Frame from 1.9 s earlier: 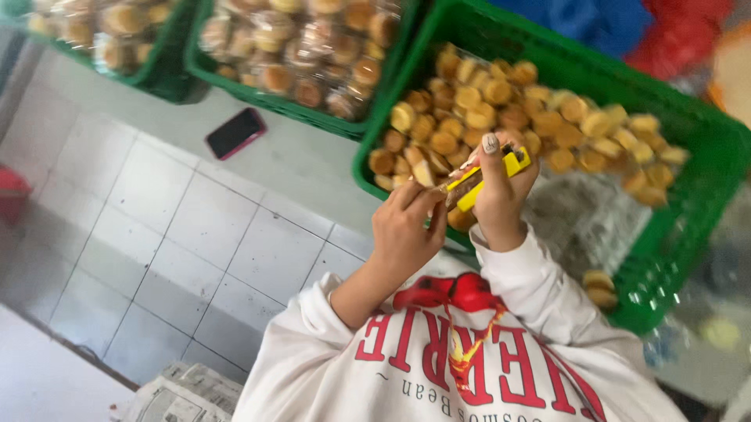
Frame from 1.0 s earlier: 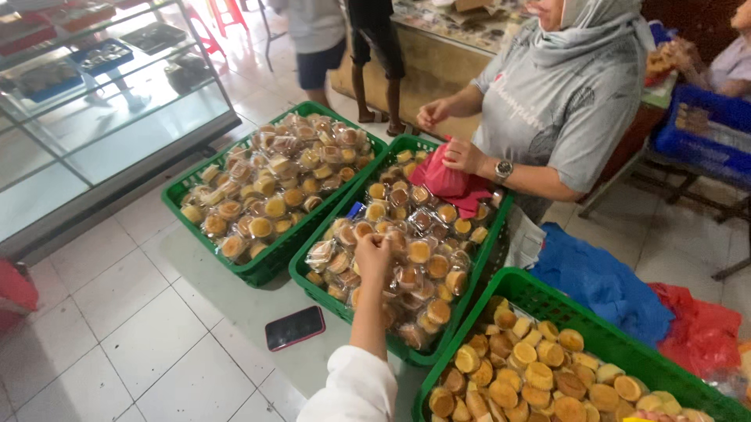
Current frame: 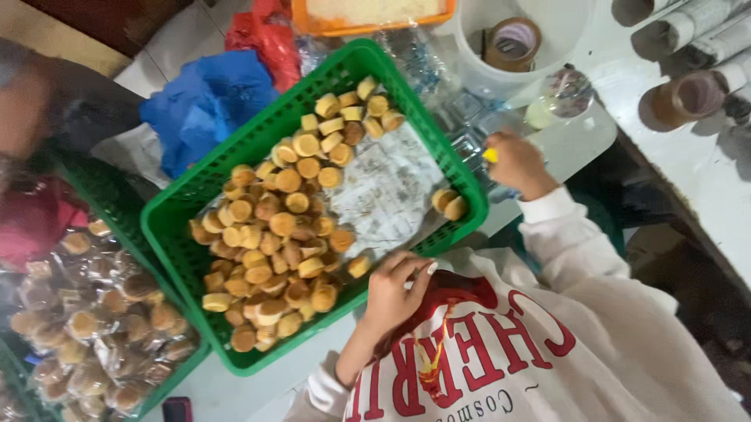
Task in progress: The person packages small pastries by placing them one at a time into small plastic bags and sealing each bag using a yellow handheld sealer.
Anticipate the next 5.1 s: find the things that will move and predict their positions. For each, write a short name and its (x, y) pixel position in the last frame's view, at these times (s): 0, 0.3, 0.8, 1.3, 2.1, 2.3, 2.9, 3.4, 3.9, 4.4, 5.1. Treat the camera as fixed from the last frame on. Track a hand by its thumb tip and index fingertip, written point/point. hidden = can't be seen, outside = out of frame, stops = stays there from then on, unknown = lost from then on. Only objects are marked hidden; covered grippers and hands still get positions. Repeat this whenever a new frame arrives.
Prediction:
yellow stapler: (490, 155) (499, 132) (508, 132) (485, 252) (361, 249) (352, 224) (320, 276) (358, 268) (375, 253) (381, 266) (350, 259)
clear plastic clamshell container: hidden (472, 113) (479, 111) (418, 223) (254, 324) (250, 310) (273, 305) (307, 277) (337, 278) (344, 291) (323, 283)
small golden pastry: hidden hidden hidden hidden hidden (345, 238) (269, 308) (308, 276) (339, 278) (347, 292) (326, 283)
left hand: (430, 266)/(433, 266) (469, 231)/(472, 228) (455, 220)/(457, 217) (437, 222)/(433, 209) (211, 364)/(239, 308) (208, 348)/(240, 293) (265, 315)/(254, 290) (323, 285)/(282, 260) (362, 280)/(322, 263) (323, 285)/(326, 287) (325, 286)/(323, 287)
right hand: (493, 164)/(486, 145) (490, 137)/(504, 127) (486, 138)/(506, 121) (459, 226)/(445, 254) (364, 280)/(379, 255) (349, 257)/(365, 225) (302, 308)/(293, 265) (323, 272)/(327, 253) (341, 257)/(347, 250) (348, 268)/(347, 267) (328, 235)/(342, 249)

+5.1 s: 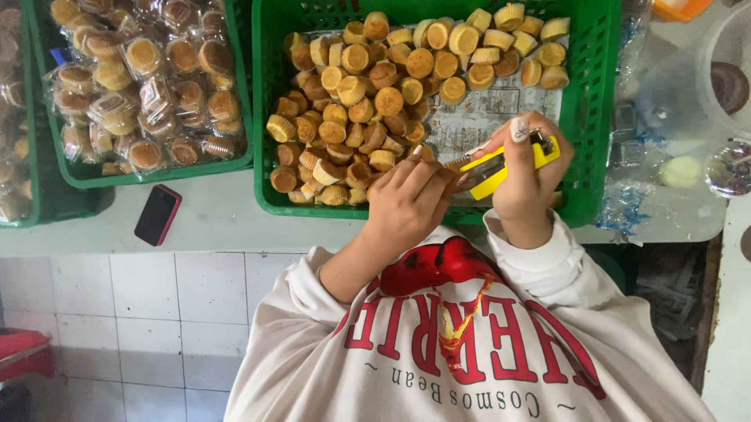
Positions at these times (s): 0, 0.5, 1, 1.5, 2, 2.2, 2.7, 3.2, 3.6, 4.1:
yellow stapler: (507, 166) (407, 130) (414, 109) (500, 129) (442, 195) (434, 194) (426, 208) (435, 197) (470, 182) (498, 198)
clear plastic clamshell container: (453, 171) (361, 166) (161, 124) hidden hidden hidden hidden hidden hidden hidden
small golden pastry: (453, 175) (362, 168) (163, 122) hidden hidden hidden hidden hidden hidden hidden
left hand: (450, 176)/(447, 176) (375, 168)/(374, 173) (140, 134)/(152, 145) (202, 121)/(173, 104) (331, 167)/(325, 152) (338, 168)/(332, 154) (327, 187)/(320, 176) (328, 181)/(324, 166) (407, 166)/(407, 163) (425, 181)/(434, 147)
right hand: (519, 127)/(495, 153) (377, 99)/(391, 124) (417, 65)/(415, 76) (475, 128)/(477, 114) (419, 202)/(421, 201) (407, 199)/(418, 200) (405, 194)/(411, 194) (414, 193)/(418, 192) (456, 194)/(464, 193) (469, 211)/(467, 202)

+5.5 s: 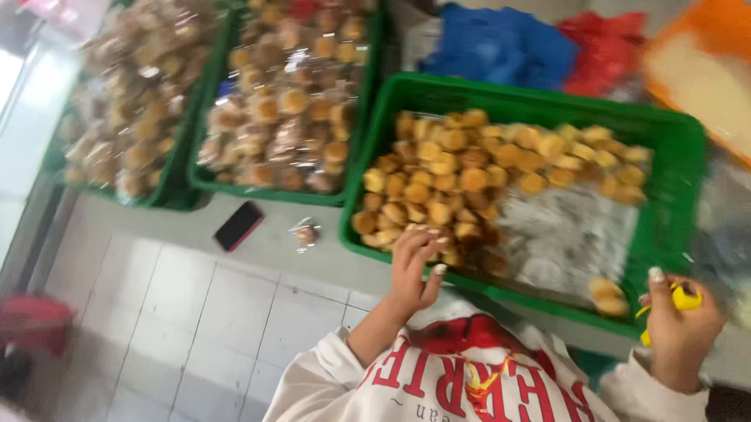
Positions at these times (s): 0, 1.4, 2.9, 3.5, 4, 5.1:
yellow stapler: (678, 302) (712, 298) (498, 236) (522, 246) (569, 264) (556, 276)
clear plastic clamshell container: hidden (697, 256) (402, 188) (456, 212) (507, 245) (515, 236)
small golden pastry: hidden hidden (490, 229) (497, 230) (507, 253) (512, 237)
left hand: (437, 270)/(444, 242) (625, 258)/(635, 251) (399, 202)/(410, 190) (425, 203)/(465, 203) (465, 212)/(514, 217) (526, 248)/(495, 210)
right hand: (657, 272)/(663, 281) (688, 283)/(709, 284) (487, 247)/(500, 229) (488, 249)/(507, 214) (525, 271)/(554, 212) (524, 263)/(542, 241)

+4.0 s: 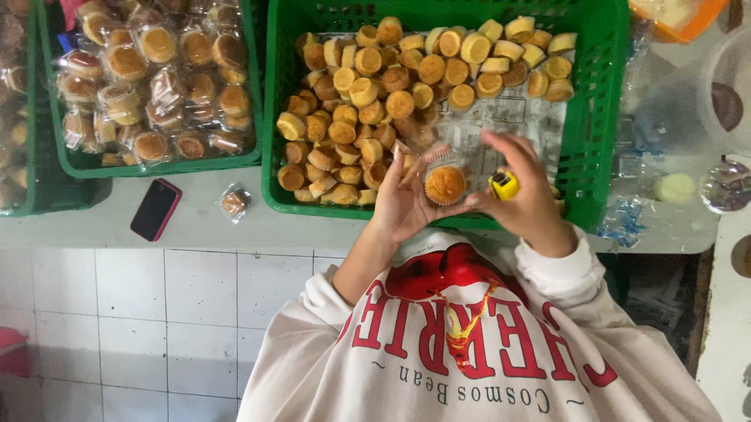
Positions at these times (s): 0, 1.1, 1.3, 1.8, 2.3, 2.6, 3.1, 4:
yellow stapler: (505, 185) (494, 200) (503, 197) (539, 199) (531, 206) (547, 200) (542, 230) (477, 134)
clear plastic clamshell container: (444, 176) (451, 164) (457, 165) (477, 193) (482, 207) (485, 204) (480, 184) (437, 173)
small golden pastry: (445, 184) (448, 166) (455, 167) (477, 197) (482, 212) (484, 208) (480, 187) hidden
left hand: (393, 149)/(447, 144) (463, 175)/(428, 140) (469, 181)/(439, 139) (463, 184)/(467, 165) (465, 189)/(468, 193) (471, 186)/(471, 188) (474, 179)/(476, 177) (440, 173)/(442, 171)
right hand: (462, 202)/(484, 131) (460, 194)/(476, 166) (474, 196)/(483, 159) (497, 187)/(494, 169) (502, 188)/(501, 191) (515, 186)/(506, 177) (537, 199)/(522, 211) (461, 101)/(458, 134)

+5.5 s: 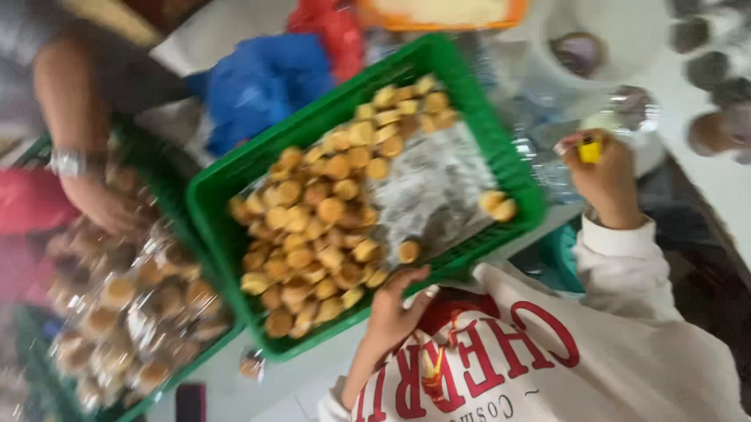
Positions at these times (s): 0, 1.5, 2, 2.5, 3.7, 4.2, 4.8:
yellow stapler: (589, 150) (558, 137) (584, 189) (495, 212) (451, 212) (370, 209) (340, 202)
clear plastic clamshell container: hidden (528, 119) (551, 125) (444, 174) (427, 232) (331, 276) (289, 296)
left hand: (431, 291)/(428, 271) (500, 204)/(500, 185) (495, 199)/(499, 201) (466, 222)/(462, 216) (432, 242)/(454, 237) (303, 304)/(318, 267) (259, 312)/(270, 278)
right hand: (564, 145)/(568, 145) (538, 140)/(555, 128) (591, 141)/(543, 165) (471, 199)/(467, 187) (432, 232)/(432, 223) (356, 230)/(356, 208) (333, 218)/(348, 189)

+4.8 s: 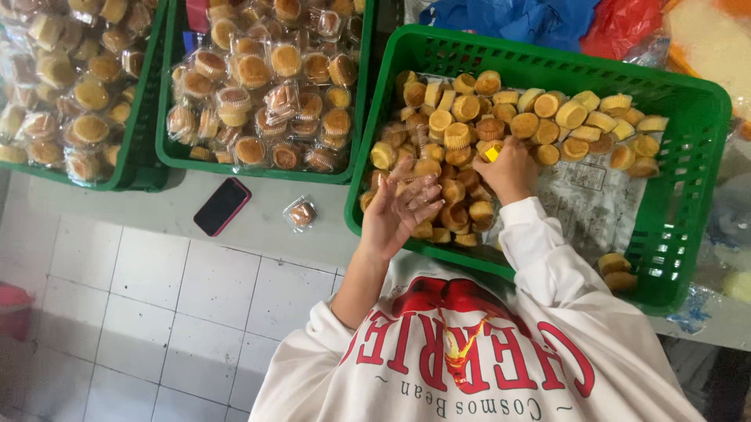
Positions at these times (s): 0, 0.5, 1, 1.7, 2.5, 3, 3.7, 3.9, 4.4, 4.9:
yellow stapler: (490, 152) (494, 218) (623, 240) (600, 262) (657, 260) (649, 250) (636, 246) (637, 240) (625, 228) (543, 189)
clear plastic clamshell container: (413, 188) (461, 191) (548, 229) (544, 211) (588, 254) (581, 239) (577, 252) (572, 249) (565, 242) (497, 212)
small golden pastry: (486, 152) (473, 203) (532, 228) (544, 209) (584, 259) (581, 244) (577, 253) (572, 250) hidden hidden
left hand: (382, 178)/(407, 160) (439, 182)/(466, 169) (497, 195)/(533, 191) (566, 227)/(532, 180) (575, 255)/(587, 231) (563, 223)/(558, 210) (552, 235)/(567, 225) (551, 229)/(558, 223) (565, 235)/(571, 235) (495, 213)/(499, 214)
right hand: (473, 160)/(506, 148) (470, 230)/(475, 186) (574, 260)/(574, 195) (574, 245)/(574, 240) (624, 261)/(625, 264) (613, 233)/(611, 221) (598, 234)/(605, 238) (600, 231)/(604, 232) (653, 199)/(610, 212) (545, 149)/(530, 178)

